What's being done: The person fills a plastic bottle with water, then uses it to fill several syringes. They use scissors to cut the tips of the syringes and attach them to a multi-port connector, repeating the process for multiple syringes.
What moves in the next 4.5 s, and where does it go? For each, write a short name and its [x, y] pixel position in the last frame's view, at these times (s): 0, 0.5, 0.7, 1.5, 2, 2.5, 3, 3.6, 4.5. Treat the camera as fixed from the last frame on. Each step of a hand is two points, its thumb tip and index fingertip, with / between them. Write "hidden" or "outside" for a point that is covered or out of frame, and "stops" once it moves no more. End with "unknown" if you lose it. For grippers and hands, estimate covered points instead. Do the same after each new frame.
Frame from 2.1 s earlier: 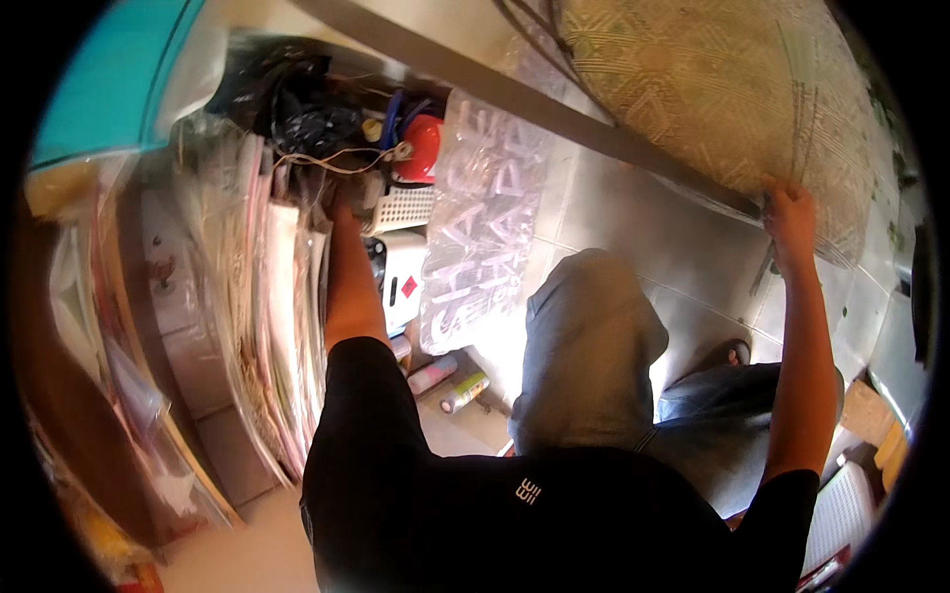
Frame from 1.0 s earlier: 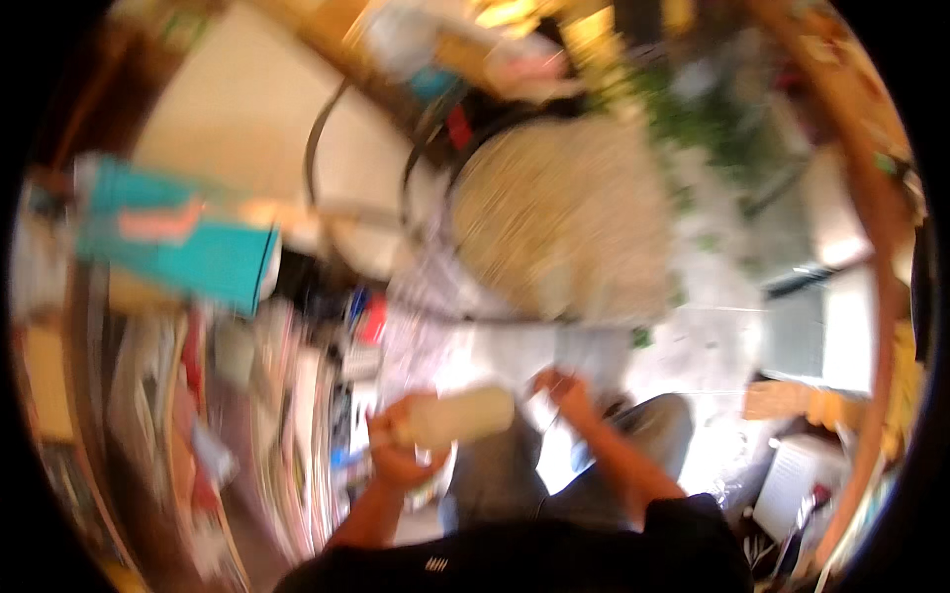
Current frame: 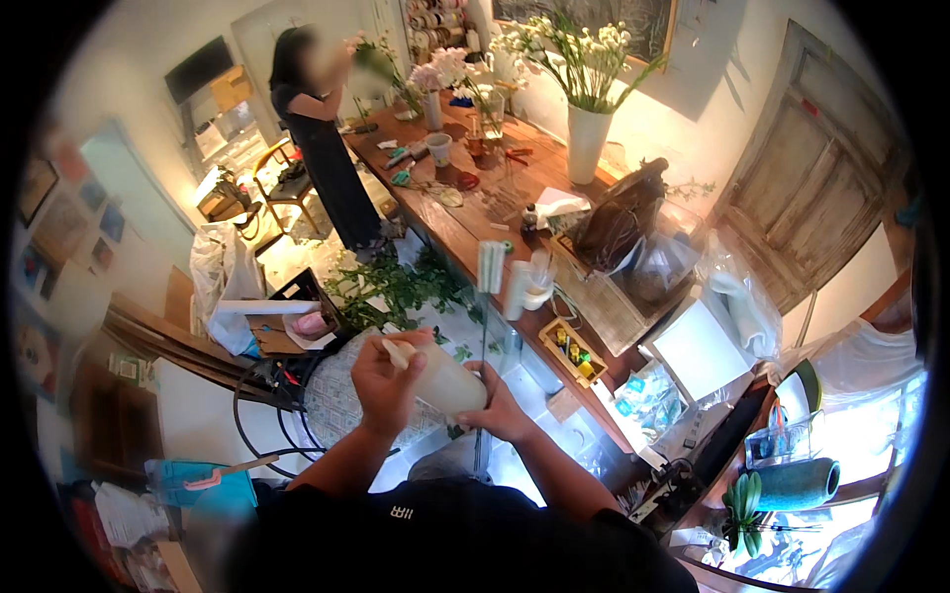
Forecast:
translucent plastic squeeze bottle: [445, 381] [438, 266] [410, 231] [317, 174] [280, 178] [250, 148] [242, 143] [266, 119] [284, 77]
bottle cap with curved nozzle and straw: [398, 351] [396, 232] [372, 207] [278, 167] [215, 181] [233, 148] hidden hidden hidden
bunch of syringe-like clear tubes on green stems: [496, 289] [466, 203] [437, 181] [336, 143] [292, 143] [246, 140] [248, 134] [288, 103] [323, 77]
left hand: [417, 357]/[409, 345] [415, 242]/[399, 234] [388, 206]/[369, 210] [283, 158]/[276, 166] [217, 173]/[214, 178] [256, 140]/[242, 146] [250, 139]/[233, 147] [265, 119]/[267, 118] [288, 76]/[286, 75]
right hand: [458, 417]/[458, 371] [450, 304]/[449, 275] [422, 267]/[426, 244] [324, 199]/[333, 180] [284, 184]/[287, 179] [255, 156]/[255, 156] [244, 152]/[248, 149] [284, 114]/[286, 115] [328, 76]/[331, 79]

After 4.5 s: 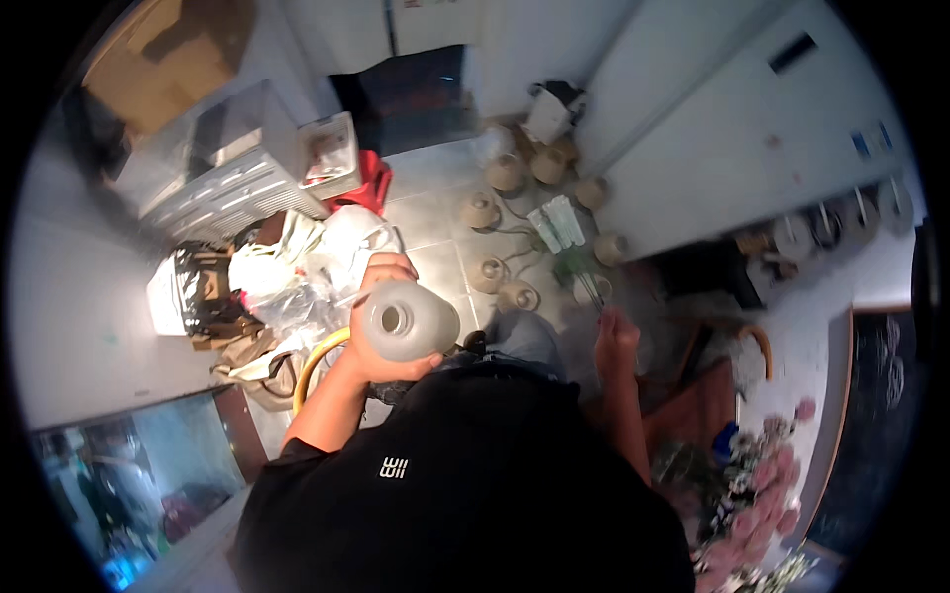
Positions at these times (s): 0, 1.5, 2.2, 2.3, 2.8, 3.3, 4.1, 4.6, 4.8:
translucent plastic squeeze bottle: [407, 322] outside outside outside outside outside outside outside outside
bunch of syringe-like clear tubes on green stems: [564, 237] outside outside outside outside outside hidden hidden hidden
white split door curtain with red characters: [398, 24] outside outside stops
left hand: [438, 353]/[416, 290] outside outside outside outside outside outside outside outside
right hand: [601, 308]/[601, 321] outside outside outside outside outside outside outside outside

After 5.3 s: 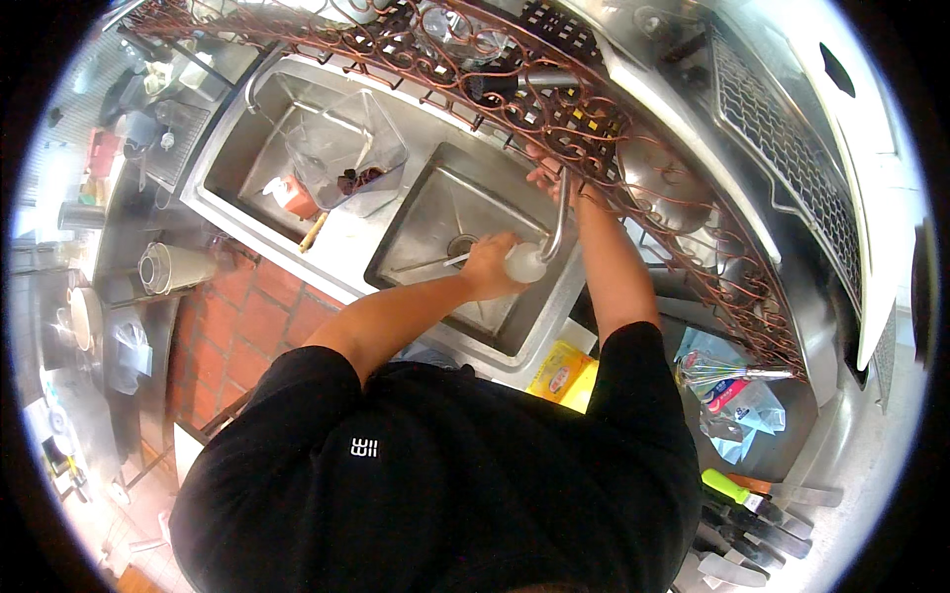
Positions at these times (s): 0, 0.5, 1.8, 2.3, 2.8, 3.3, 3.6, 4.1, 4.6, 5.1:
translucent plastic squeeze bottle: [524, 264] [524, 264] [517, 264] [472, 308] [474, 522] outside outside outside outside outside
bottle cap with curved nozzle and straw: [453, 261] [456, 265] [443, 265] [462, 370] [489, 505] outside outside outside outside outside
bunch of syringe-like clear tubes on green stems: hidden hidden hidden [539, 354] [532, 520] outside outside outside outside outside
white split door curtain with red characters: [650, 578] [650, 578] [650, 578] [650, 578] [650, 578] [650, 578] [650, 578] [650, 578] [650, 578] [692, 566]
left hand: [522, 286]/[522, 242] [521, 287]/[520, 245] [517, 284]/[512, 244] [468, 330]/[477, 287] [447, 527]/[495, 523] outside outside outside outside outside
right hand: [531, 150]/[530, 153] [521, 154]/[526, 135] [541, 164]/[565, 156] [535, 407]/[544, 419] [442, 516]/[494, 517] outside outside outside outside outside

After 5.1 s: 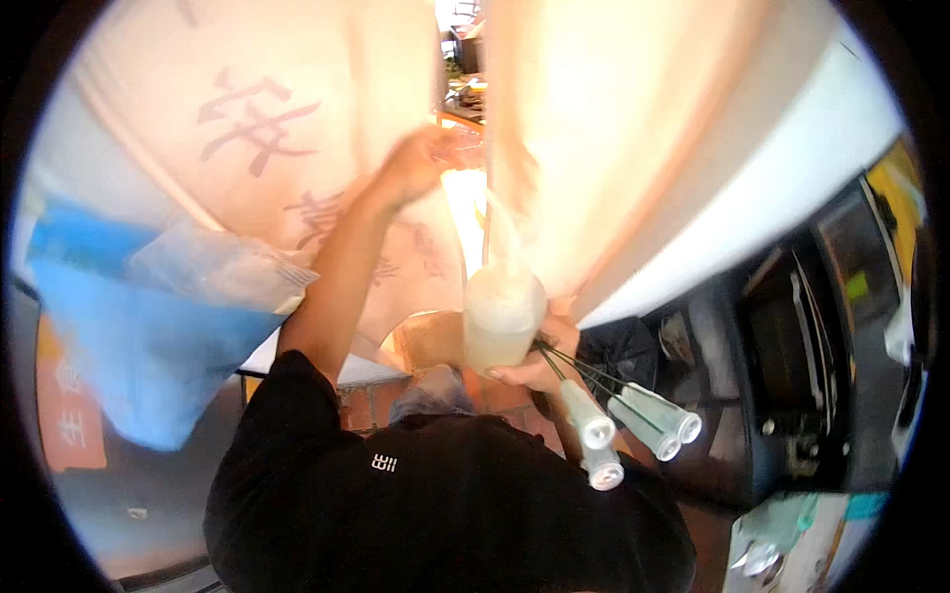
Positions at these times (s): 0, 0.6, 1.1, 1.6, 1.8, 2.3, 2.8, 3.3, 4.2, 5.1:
translucent plastic squeeze bottle: [502, 316] [459, 50] [438, 13] outside outside outside outside outside outside outside
bottle cap with curved nozzle and straw: [508, 255] [465, 27] outside outside outside outside outside outside outside outside
bunch of syringe-like clear tubes on green stems: [620, 420] [537, 52] [477, 16] outside outside outside outside outside outside outside
white split door curtain with red characters: [378, 156] [265, 168] hidden hidden hidden hidden hidden hidden hidden hidden
left hand: [466, 166]/[459, 138] outside outside outside outside outside outside outside outside outside
right hand: [488, 371]/[500, 316] [446, 65]/[450, 54] [435, 21]/[439, 12] [426, 0]/outside outside outside outside outside outside outside

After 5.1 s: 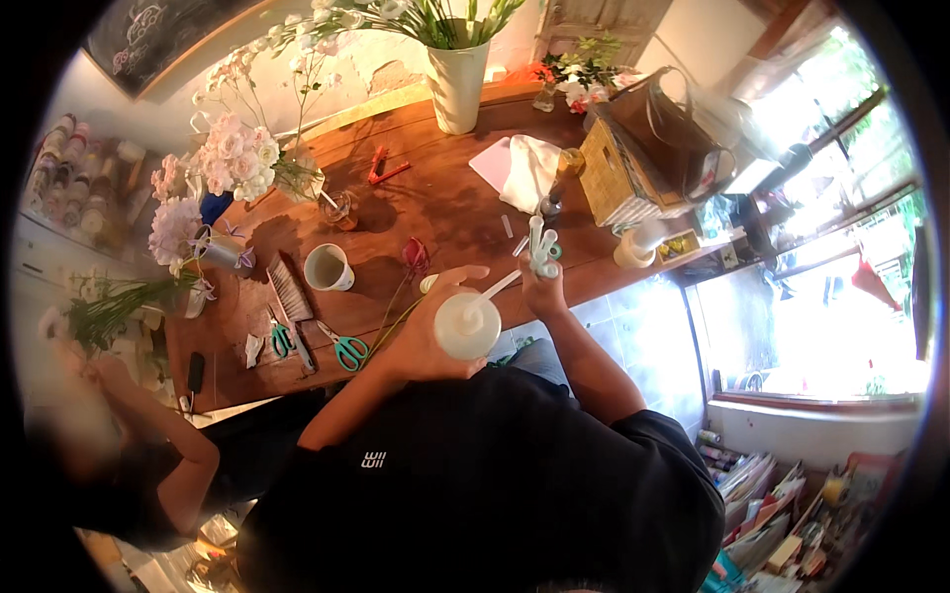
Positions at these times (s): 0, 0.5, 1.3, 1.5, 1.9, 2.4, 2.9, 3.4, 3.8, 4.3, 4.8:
translucent plastic squeeze bottle: [466, 326] [529, 274] [533, 269] [522, 273] [536, 266] [573, 239] [614, 215] [628, 379] [601, 587] outside [554, 567]
bottle cap with curved nozzle and straw: [472, 314] [515, 253] [520, 233] [513, 235] [527, 229] [566, 204] [606, 180] [583, 318] [544, 578] outside outside
bunch of syringe-like clear tubes on green stems: [543, 249] [595, 210] [625, 196] [637, 204] [641, 212] [655, 205] [659, 191] [635, 187] [556, 382] [465, 481] [454, 510]
left hand: [482, 363]/[486, 304] [559, 302]/[526, 243] [559, 308]/[537, 240] [547, 311]/[524, 246] [561, 303]/[537, 246] [603, 276]/[569, 228] [644, 252]/[604, 209] [670, 406]/[589, 343] [635, 589]/[558, 559] outside/[462, 592] [594, 552]/[504, 548]
right hand: [520, 255]/[519, 264] [578, 235]/[568, 219] [615, 215]/[605, 173] [626, 203]/[611, 179] [633, 229]/[625, 189] [642, 203]/[631, 191] [655, 198]/[638, 192] [651, 202]/[640, 228] [591, 405]/[578, 423] [494, 508]/[495, 514] [480, 528]/[485, 526]

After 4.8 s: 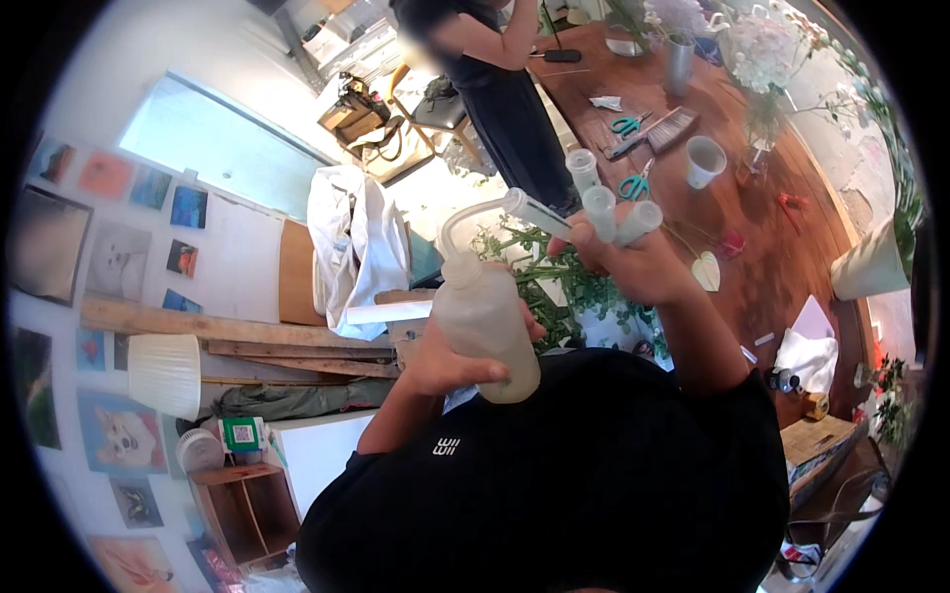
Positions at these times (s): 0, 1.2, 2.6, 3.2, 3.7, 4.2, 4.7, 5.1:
translucent plastic squeeze bottle: [487, 329] [455, 312] [449, 282] [418, 275] [430, 272] [426, 273] stops
bottle cap with curved nozzle and straw: [460, 264] [441, 248] [434, 218] [400, 193] [424, 201] [422, 201] [418, 204] [415, 206]
bunch of syringe-like clear tubes on green stems: [589, 208] [570, 176] [593, 155] [619, 165] [613, 173] stops
left hand: [507, 373]/[516, 278] [490, 335]/[469, 277] [493, 313]/[467, 241] [442, 302]/[427, 223] [466, 310]/[451, 230] [461, 308]/[444, 227] unknown
right hand: [569, 232]/[556, 249] [581, 199]/[568, 206] [578, 186]/[551, 229] [584, 172]/[575, 160] [575, 175]/[565, 159] [578, 179]/[564, 163] [566, 179]/[556, 166] [564, 179]/[556, 167]

